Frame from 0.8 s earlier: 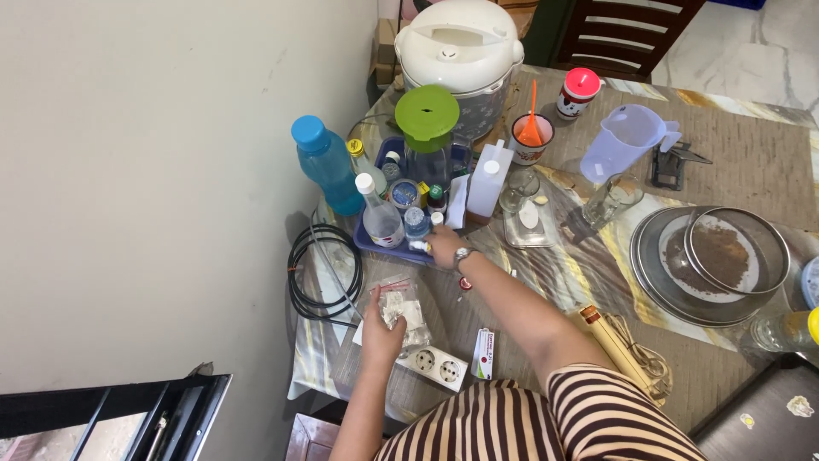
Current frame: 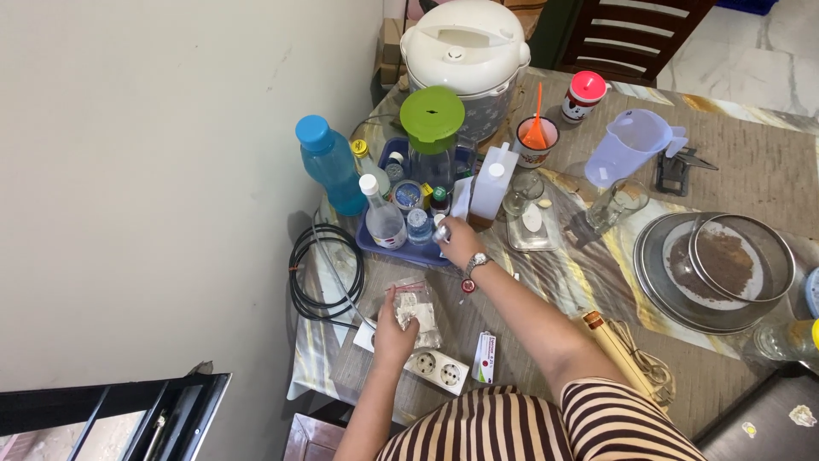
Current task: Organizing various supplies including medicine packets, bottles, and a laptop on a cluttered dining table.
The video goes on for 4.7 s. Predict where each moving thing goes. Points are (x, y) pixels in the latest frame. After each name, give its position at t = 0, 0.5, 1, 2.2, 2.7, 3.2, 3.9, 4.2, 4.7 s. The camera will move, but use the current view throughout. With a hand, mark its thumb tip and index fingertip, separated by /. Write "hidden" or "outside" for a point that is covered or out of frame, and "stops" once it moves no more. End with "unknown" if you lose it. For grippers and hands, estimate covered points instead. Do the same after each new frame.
small white-capped bottle: (440, 234) (439, 211) stops
white medicine box with red and green print: (485, 357) (485, 357) (485, 357) (485, 357) (485, 357) (485, 357) (460, 258) (451, 233) (447, 233)
right hand: (437, 241)/(440, 225) (437, 215)/(447, 202) (436, 222)/(447, 205) (450, 250)/(441, 245) (453, 248)/(453, 247) (466, 280)/(454, 272) (463, 270)/(464, 252) (444, 235)/(454, 246) (437, 236)/(456, 227)

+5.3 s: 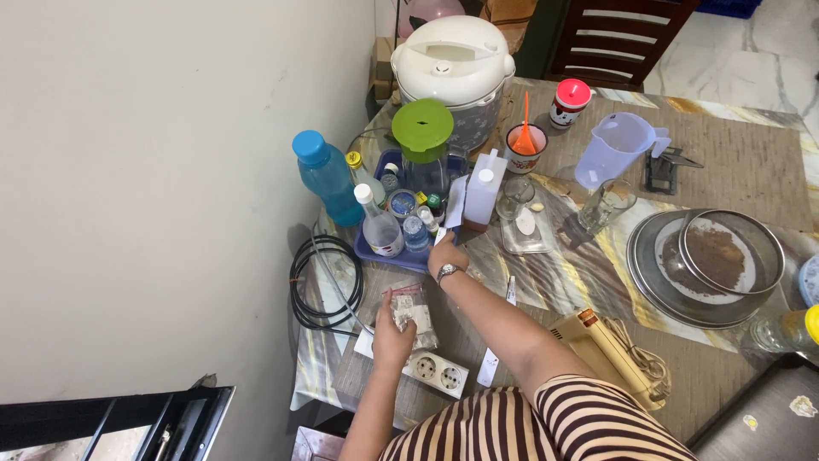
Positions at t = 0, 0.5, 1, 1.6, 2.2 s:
clear zip bag of medicine packets: (412, 316) (428, 307) (449, 294) (452, 185) hidden
left hand: (412, 323)/(387, 288) (426, 317)/(399, 280) (452, 311)/(410, 275) (441, 284)/(404, 261) (441, 284)/(411, 260)
right hand: (431, 244)/(451, 238) (439, 306)/(446, 284) (456, 306)/(460, 278) (451, 211)/(467, 176) (470, 185)/(477, 168)

